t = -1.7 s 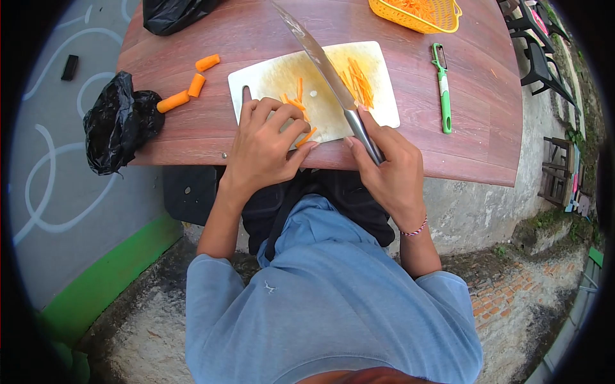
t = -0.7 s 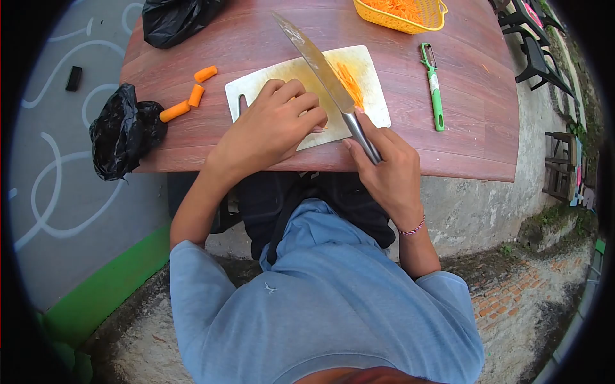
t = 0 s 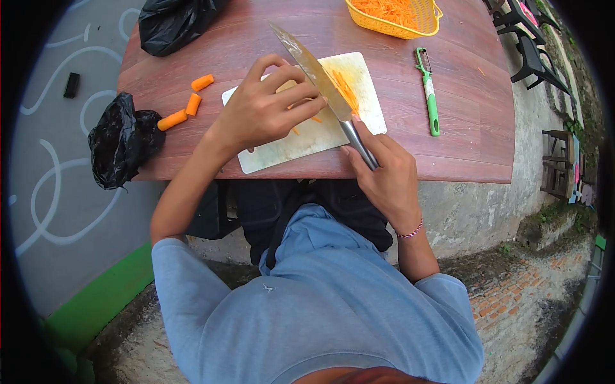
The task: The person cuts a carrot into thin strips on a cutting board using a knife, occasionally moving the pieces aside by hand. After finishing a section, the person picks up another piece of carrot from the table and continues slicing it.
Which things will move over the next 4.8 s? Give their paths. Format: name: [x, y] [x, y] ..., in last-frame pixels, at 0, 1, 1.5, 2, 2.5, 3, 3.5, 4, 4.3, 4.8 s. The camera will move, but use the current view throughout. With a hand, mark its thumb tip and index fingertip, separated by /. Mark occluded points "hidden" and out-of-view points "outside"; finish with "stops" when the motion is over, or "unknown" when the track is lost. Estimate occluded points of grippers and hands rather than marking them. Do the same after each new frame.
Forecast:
large steel kitchen knife: [331, 96] [333, 92] [348, 90] [327, 106] [322, 108] [324, 111] [319, 108] [319, 118] [312, 111] [316, 103]
left hand: [302, 111]/[315, 105] [345, 142]/[345, 97] [334, 118]/[330, 89] [313, 145]/[304, 122] [314, 139]/[306, 114] stops
right hand: [347, 151]/[353, 116] [351, 151]/[356, 117] [359, 147]/[367, 115] [348, 156]/[352, 128] [347, 162]/[349, 139] [346, 165]/[349, 143] [344, 164]/[347, 142] [341, 171]/[344, 149] [334, 160]/[337, 135] [341, 152]/[345, 133]

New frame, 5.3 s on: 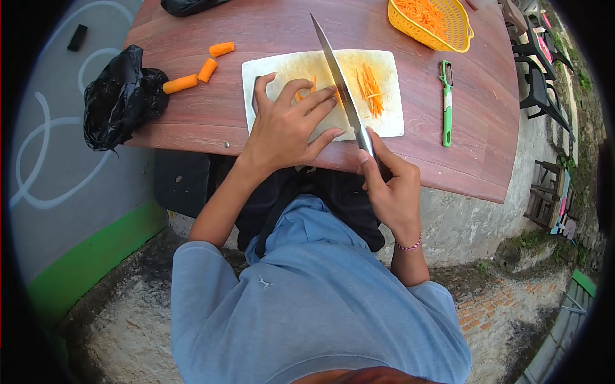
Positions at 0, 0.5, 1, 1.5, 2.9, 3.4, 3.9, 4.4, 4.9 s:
large steel kitchen knife: [347, 98] [347, 105] [343, 99] [352, 84] [344, 88] [338, 92] [363, 87] [367, 93] [377, 82]
left hand: [334, 132]/[332, 99] [337, 135]/[332, 100] [335, 132]/[332, 100] [325, 126]/[333, 101] [324, 126]/[333, 101] [317, 116]/[323, 96] [351, 130]/[359, 93] [380, 132]/[374, 88] [311, 68]/[309, 41]
right hand: [359, 155]/[363, 138] [354, 163]/[360, 143] [345, 154]/[358, 127] [356, 133]/[366, 111] [353, 135]/[361, 114] [349, 140]/[356, 118] [372, 147]/[384, 115] [378, 160]/[387, 125] [382, 149]/[394, 120]

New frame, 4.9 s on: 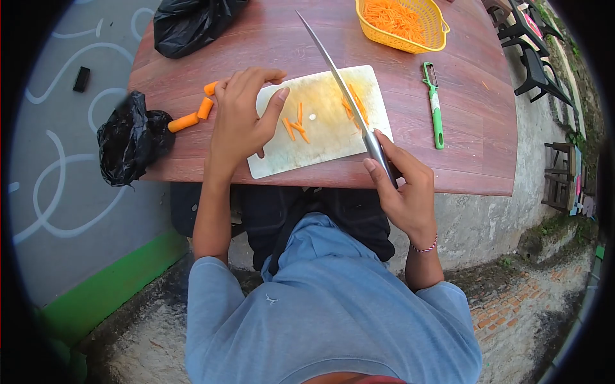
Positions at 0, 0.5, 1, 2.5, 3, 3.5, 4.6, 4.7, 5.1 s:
large steel kitchen knife: [352, 100] [330, 114] [335, 115] [329, 112] [330, 111] [330, 116] [330, 129] [326, 119] [325, 110]
thin carrot slice: [300, 113] [299, 111] [309, 108] [317, 119] [321, 119] [320, 118] stops
left hand: [290, 98]/[284, 73] [296, 116]/[291, 101] [303, 110]/[310, 104] [317, 127]/[314, 119] [316, 128]/[316, 120] [315, 132]/[315, 122] [316, 140]/[318, 122] stops
right hand: [365, 163]/[374, 133] [351, 169]/[356, 143] [356, 170]/[361, 146] [349, 164]/[352, 142] [345, 164]/[349, 141] [346, 169]/[350, 147] [342, 183]/[347, 156] [338, 171]/[344, 144] [339, 160]/[344, 136]

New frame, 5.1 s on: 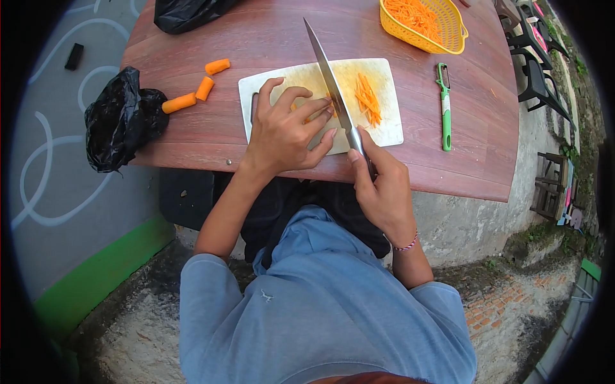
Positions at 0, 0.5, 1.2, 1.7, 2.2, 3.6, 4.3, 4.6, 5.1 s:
large steel kitchen knife: [339, 101] [342, 112] [343, 119] [336, 99] [343, 111] [338, 113] [347, 107] [341, 107] [338, 113]
right hand: [351, 155]/[357, 130] [355, 170]/[360, 145] [354, 183]/[359, 155] [345, 149]/[353, 124] [355, 166]/[361, 143] [347, 170]/[355, 142] [357, 162]/[364, 139] [353, 166]/[359, 142] [349, 173]/[357, 144]

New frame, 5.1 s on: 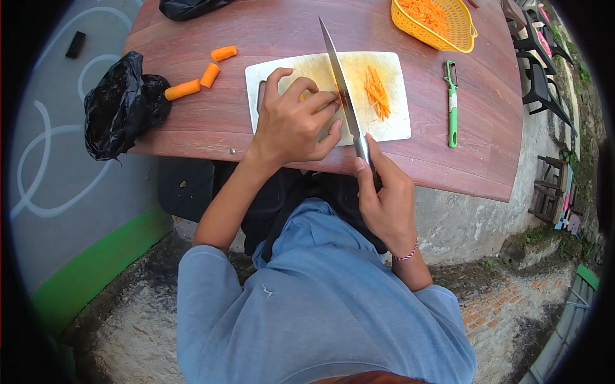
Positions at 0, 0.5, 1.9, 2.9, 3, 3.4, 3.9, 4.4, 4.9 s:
large steel kitchen knife: [348, 104] [347, 103] [355, 98] [363, 97] [364, 97] [367, 91] [354, 93] [349, 96] [370, 81]
thin carrot slice: hidden hidden [306, 106] hidden hidden hidden [306, 106] [316, 110] [341, 96]
left hand: [335, 121]/[332, 107] [335, 121]/[331, 107] [313, 109]/[313, 96] [358, 130]/[362, 96] [366, 132]/[365, 95] [377, 116]/[375, 79] [307, 116]/[304, 100] [314, 115]/[313, 106] [335, 91]/[336, 83]
right hand: [357, 165]/[366, 136] [353, 163]/[364, 135] [367, 149]/[371, 130] [373, 158]/[382, 126] [372, 160]/[382, 128] [373, 158]/[385, 126] [366, 155]/[376, 125] [364, 157]/[372, 128] [379, 142]/[387, 119]

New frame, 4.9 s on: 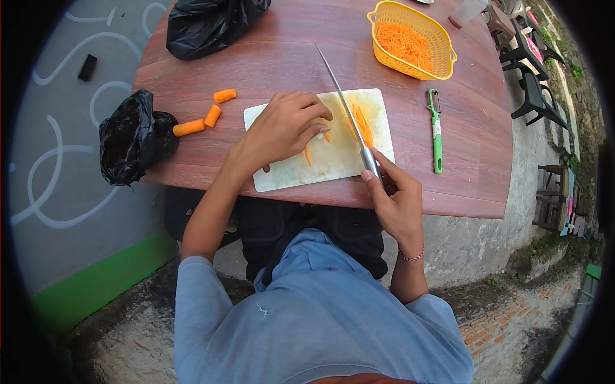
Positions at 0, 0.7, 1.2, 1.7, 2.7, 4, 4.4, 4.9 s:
large steel kitchen knife: [353, 119] [332, 130] [331, 133] [332, 141] [331, 132] [335, 152] [328, 128] [330, 140]
left hand: [321, 130]/[322, 123] [318, 157]/[321, 139] stops
right hand: [362, 175]/[371, 153] [346, 181]/[351, 157] [344, 187]/[349, 163] [342, 196]/[349, 169] [345, 183]/[351, 155] [350, 209]/[356, 181] [341, 173]/[347, 151] [346, 190]/[351, 164]

